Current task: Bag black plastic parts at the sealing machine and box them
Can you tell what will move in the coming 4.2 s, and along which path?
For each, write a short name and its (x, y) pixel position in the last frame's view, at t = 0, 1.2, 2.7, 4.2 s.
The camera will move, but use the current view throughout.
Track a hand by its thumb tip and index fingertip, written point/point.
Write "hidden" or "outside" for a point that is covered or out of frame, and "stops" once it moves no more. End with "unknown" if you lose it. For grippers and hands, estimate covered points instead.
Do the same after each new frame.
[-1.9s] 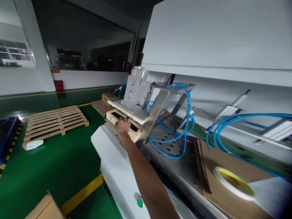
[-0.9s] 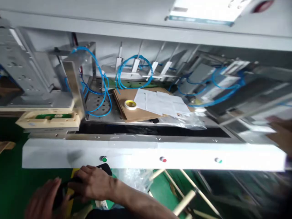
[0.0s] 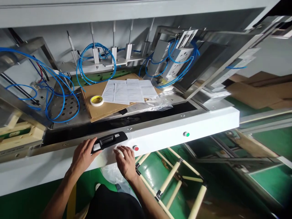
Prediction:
left hand: (100, 148)/(96, 138) (93, 156)/(91, 144) (101, 147)/(101, 137) (99, 148)/(102, 141)
right hand: (118, 153)/(114, 150) (119, 145)/(117, 144) (122, 137)/(115, 132) (104, 141)/(104, 136)

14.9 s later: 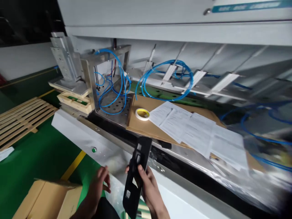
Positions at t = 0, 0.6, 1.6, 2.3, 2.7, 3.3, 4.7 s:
black plastic part: (137, 176) (85, 136) (79, 97) (78, 97) (76, 98) hidden hidden
left hand: (108, 164)/(108, 171) (74, 143)/(80, 131) (72, 97)/(73, 93) (70, 97)/(70, 94) (75, 138)/(77, 130) (90, 167)/(92, 155) (109, 150)/(113, 139)
right hand: (137, 161)/(131, 163) (90, 142)/(94, 125) (84, 100)/(88, 96) (85, 107)/(89, 100) (68, 147)/(67, 139) outside (141, 175)/(145, 170)

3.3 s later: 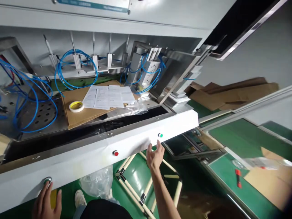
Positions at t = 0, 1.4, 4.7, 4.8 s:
left hand: (59, 191)/(50, 181) (67, 156)/(63, 144) outside outside
right hand: (150, 142)/(155, 138) (102, 146)/(102, 140) outside outside

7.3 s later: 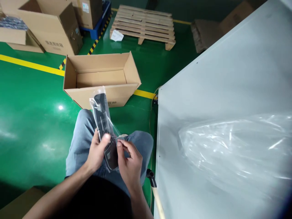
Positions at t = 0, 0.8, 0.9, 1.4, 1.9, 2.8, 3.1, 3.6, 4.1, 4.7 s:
black plastic part in clear bag: (105, 130) (102, 136) (103, 136) (100, 127) (94, 132) (106, 150) (110, 153) (111, 157) (112, 160) (107, 152)
right hand: (118, 143)/(115, 140) (120, 139)/(115, 141) (121, 139)/(116, 140) (116, 146)/(114, 145) (138, 144)/(132, 144) (130, 131)/(125, 136) (132, 127)/(134, 119) (144, 124)/(139, 125) (146, 124)/(142, 125) (133, 135)/(126, 132)

